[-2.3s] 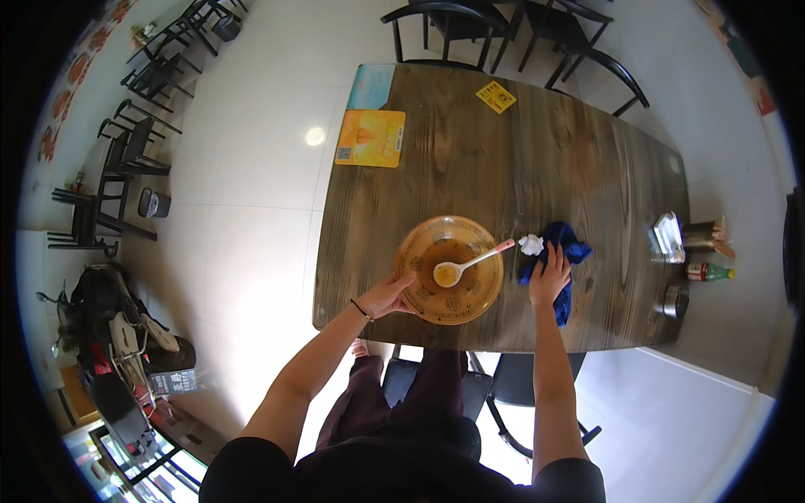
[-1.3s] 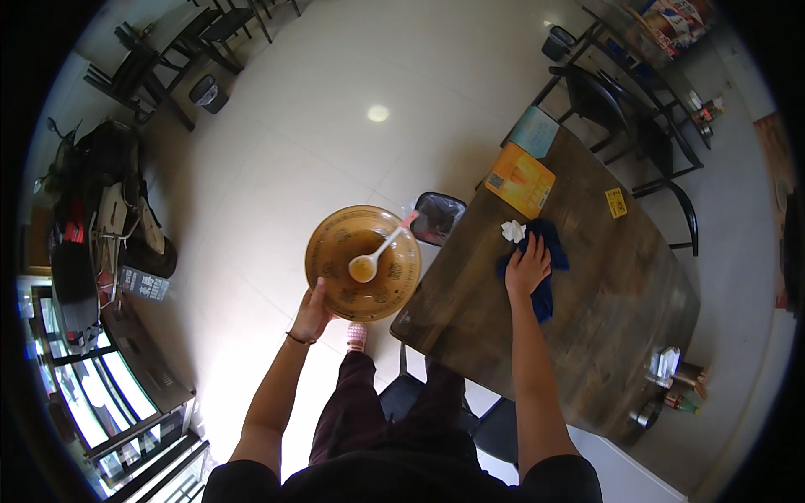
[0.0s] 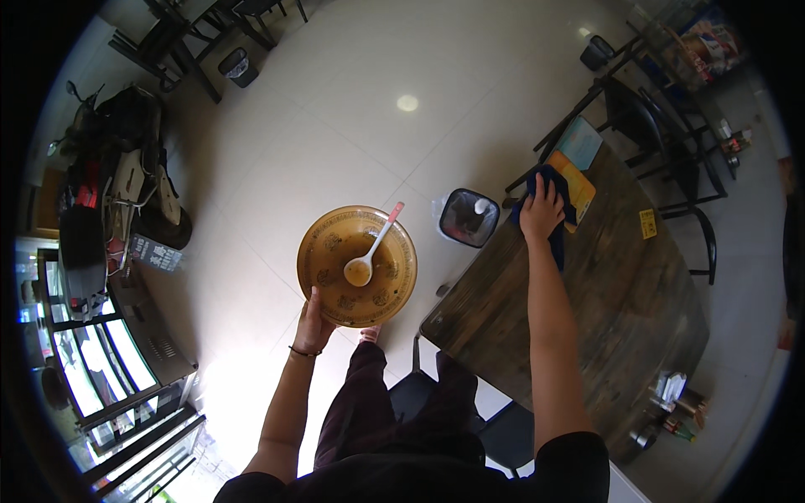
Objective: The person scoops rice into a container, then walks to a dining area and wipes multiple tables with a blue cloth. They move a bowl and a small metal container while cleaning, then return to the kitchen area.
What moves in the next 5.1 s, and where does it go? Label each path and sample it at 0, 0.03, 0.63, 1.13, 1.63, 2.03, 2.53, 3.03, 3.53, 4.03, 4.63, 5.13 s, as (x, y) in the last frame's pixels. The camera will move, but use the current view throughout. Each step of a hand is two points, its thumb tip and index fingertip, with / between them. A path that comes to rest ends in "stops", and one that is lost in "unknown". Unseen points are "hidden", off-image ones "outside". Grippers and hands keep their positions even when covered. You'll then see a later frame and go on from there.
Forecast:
brown ceramic bowl: (357, 267) (357, 266) (372, 241) (422, 260) (429, 247) (435, 207) (481, 244) (479, 263) (522, 265) (585, 242) (585, 241) (568, 233)
white spoon with pink tip: (372, 250) (372, 251) (391, 226) (448, 248) (456, 236) (464, 197) (511, 233) (507, 254) (544, 258) (600, 233) (596, 230) (580, 218)
blue cloth: (545, 207) (545, 207) (481, 289) (572, 432) (455, 334) (376, 273) (491, 364) (419, 312) (574, 438) (595, 287) (667, 345) (618, 220)
left hand: (313, 288)/(335, 277) (313, 288)/(335, 276) (321, 262)/(346, 251) (364, 265)/(396, 266) (366, 258)/(394, 251) (361, 227)/(393, 219) (409, 259)/(437, 247) (415, 275)/(435, 261) (480, 274)/(489, 265) (566, 260)/(558, 248) (574, 251)/(565, 245) (554, 251)/(548, 244)
right hand: (531, 196)/(539, 176) (531, 195)/(540, 176) (459, 296)/(476, 276) (563, 423)/(580, 426) (419, 322)/(444, 307) (390, 283)/(390, 266) (509, 359)/(539, 356) (394, 320)/(406, 298) (592, 423)/(601, 435) (578, 279)/(594, 261) (679, 335)/(685, 344) (603, 207)/(616, 192)

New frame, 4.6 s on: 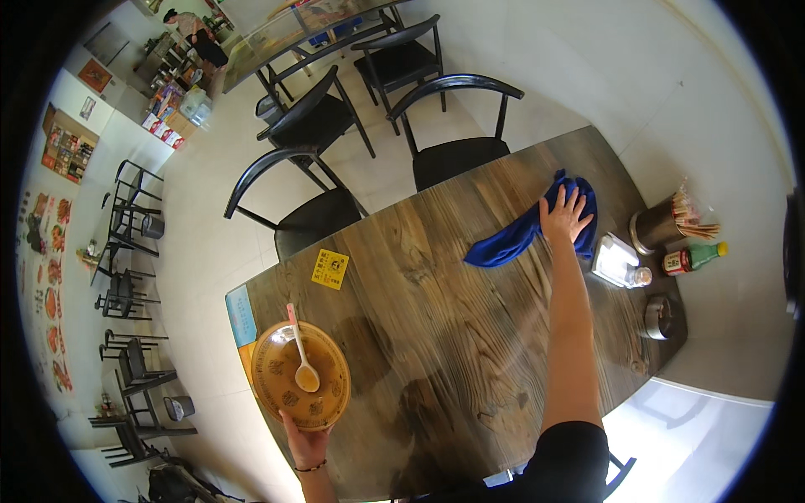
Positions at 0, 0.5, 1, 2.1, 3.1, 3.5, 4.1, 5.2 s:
brown ceramic bowl: (301, 375) (283, 392) (277, 405) (249, 439) (240, 478) (222, 491) (208, 467) (145, 336)
white spoon with pink tip: (302, 355) (281, 372) (272, 385) (243, 425) (234, 469) (215, 482) (202, 458) (144, 323)
blue cloth: (547, 223) (340, 279) (399, 351) (278, 287) (336, 458) (339, 453) (326, 404) (286, 288)
left hand: (280, 413)/(297, 393) (269, 431)/(285, 411) (267, 445)/(283, 423) (247, 468)/(258, 451) (239, 502)/(250, 487) outside/(234, 498) (211, 489)/(218, 475) (139, 361)/(153, 351)
right hand: (542, 201)/(564, 187) (314, 303)/(312, 274) (387, 361)/(380, 339) (262, 298)/(262, 272) (329, 474)/(323, 461) (335, 469)/(328, 457) (319, 411)/(306, 387) (268, 283)/(265, 261)

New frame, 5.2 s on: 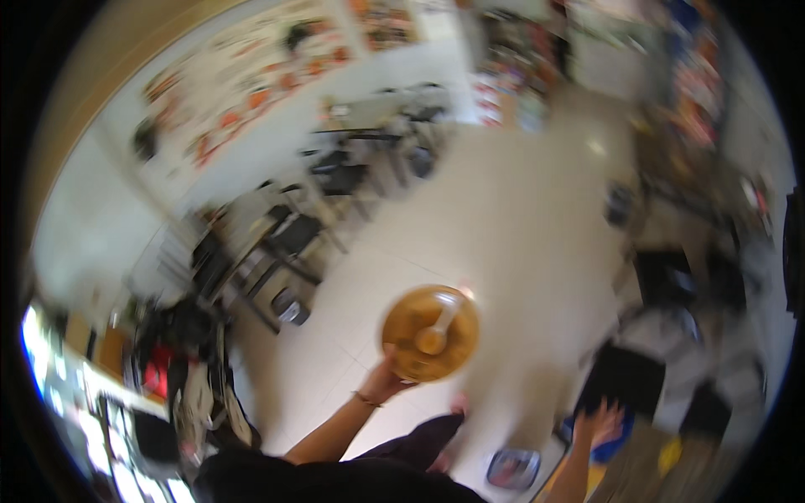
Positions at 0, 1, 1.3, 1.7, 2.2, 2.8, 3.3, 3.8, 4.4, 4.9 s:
brown ceramic bowl: (430, 332) (550, 232) (567, 200) (584, 173) (596, 152) (613, 135) (623, 137) (627, 133) (615, 135) (616, 135)
white spoon with pink tip: (444, 319) (561, 228) (575, 198) (592, 171) (602, 150) (616, 134) (627, 136) (630, 132) (617, 134) (617, 134)
blue cloth: (602, 433) (580, 461) (573, 456) (617, 409) (681, 205) (650, 189) (713, 225) (648, 173) (716, 228) (643, 147)
left hand: (393, 348)/(416, 349) (522, 228)/(535, 239) (544, 195)/(555, 208) (565, 165)/(574, 179) (578, 144)/(587, 157) (602, 126)/(606, 138) (613, 126)/(617, 138) (615, 124)/(620, 135) (605, 126)/(609, 136) (609, 126)/(612, 137)
right hand: (586, 409)/(607, 396) (566, 445)/(572, 443) (551, 437)/(566, 437) (633, 412)/(640, 417) (691, 208)/(699, 201) (645, 192)/(648, 187) (706, 218)/(714, 220) (637, 174)/(639, 169) (712, 219)/(720, 226) (633, 147)/(636, 144)

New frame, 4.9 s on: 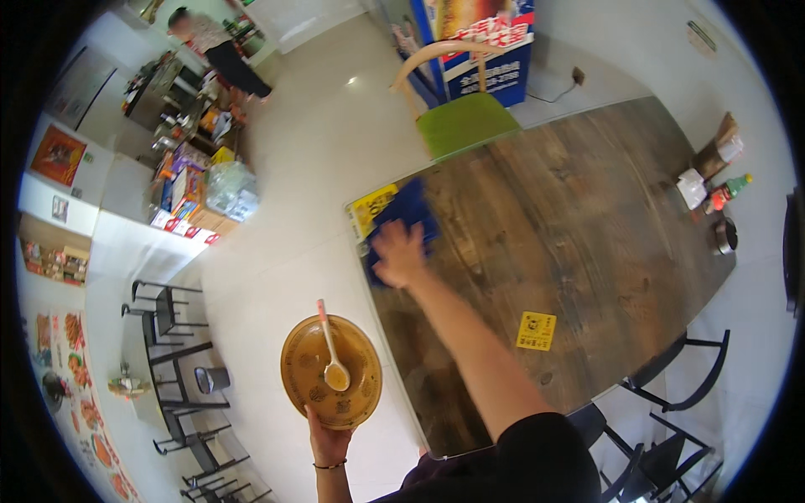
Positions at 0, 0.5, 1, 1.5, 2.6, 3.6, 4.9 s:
brown ceramic bowl: (331, 371) (351, 324) (396, 307) (397, 311) (438, 300) (380, 194) (302, 185)
white spoon with pink tip: (332, 353) (353, 303) (405, 290) (410, 300) (449, 296) (396, 193) (316, 180)
blue cloth: (401, 230) (499, 172) (668, 302) (587, 359) (468, 389) (441, 356) (453, 415)
left hand: (307, 404)/(328, 386) (324, 355)/(345, 341) (361, 333)/(381, 323) (361, 334)/(377, 324) (384, 306)/(406, 307) (339, 180)/(361, 192) (265, 176)/(287, 187)
right hand: (380, 264)/(381, 239) (491, 179)/(499, 161) (660, 293)/(675, 293) (561, 364)/(589, 356) (418, 381)/(464, 360) (414, 319)/(451, 334) (453, 390)/(473, 418)

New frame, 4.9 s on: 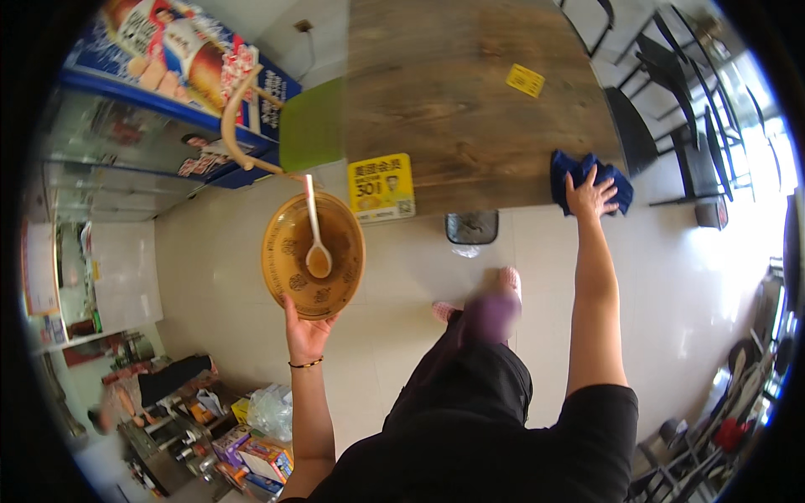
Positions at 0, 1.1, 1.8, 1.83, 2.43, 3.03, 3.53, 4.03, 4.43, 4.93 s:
brown ceramic bowl: (313, 255) (290, 125) (276, 127) (276, 127) (249, 127) (267, 83) (290, 30) (292, 19) (290, 23) (281, 32)
white spoon with pink tip: (316, 235) (295, 111) (283, 113) (282, 113) (258, 114) (277, 71) (300, 22) (300, 12) (297, 16) (286, 26)
blue cloth: (590, 184) (372, 59) (489, 85) (504, 94) (421, 197) (400, 95) (382, 22) outside outside outside
left hand: (284, 296)/(307, 278) (255, 150)/(279, 143) (242, 149)/(264, 143) (241, 148)/(264, 144) (216, 144)/(239, 141) (234, 93)/(254, 93) (259, 39)/(277, 39) (263, 26)/(279, 27) (261, 30)/(277, 31) (255, 38)/(270, 39)
right hand: (567, 177)/(595, 166) (345, 71)/(352, 50) (482, 91)/(504, 76) (493, 97)/(518, 84) (389, 207)/(429, 193) (372, 97)/(406, 78) (356, 28)/(376, 12) (356, 1)/outside outside outside

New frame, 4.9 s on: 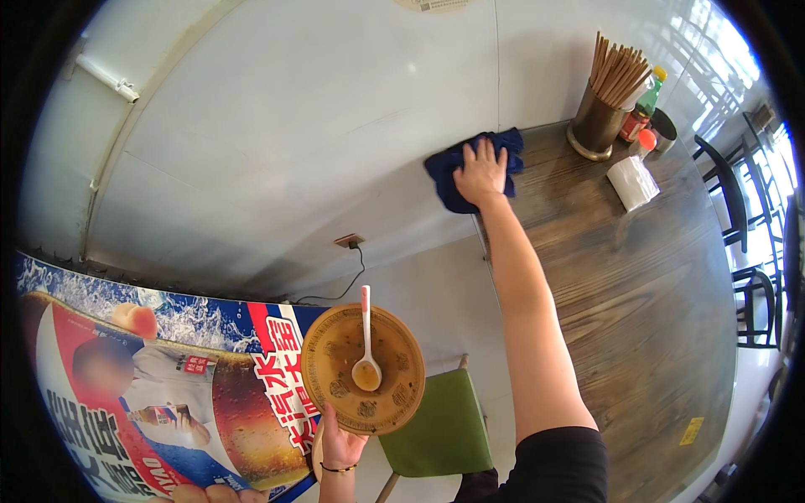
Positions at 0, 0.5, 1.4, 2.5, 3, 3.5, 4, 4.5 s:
brown ceramic bowl: (364, 368) (367, 372) (493, 480) outside (594, 496) outside outside outside
white spoon with pink tip: (366, 348) (370, 347) (513, 468) (581, 492) (607, 482) outside outside outside
blue cloth: (474, 169) (484, 222) (556, 470) outside (702, 435) outside (638, 392) (694, 437)
left hand: (325, 402)/(347, 384) (326, 410)/(353, 388) outside/(466, 492) outside outside outside outside outside
right hand: (461, 168)/(473, 144) (462, 255)/(460, 228) (520, 492)/(531, 478) outside (705, 434)/(716, 425) outside (632, 399)/(640, 384) (689, 437)/(701, 427)

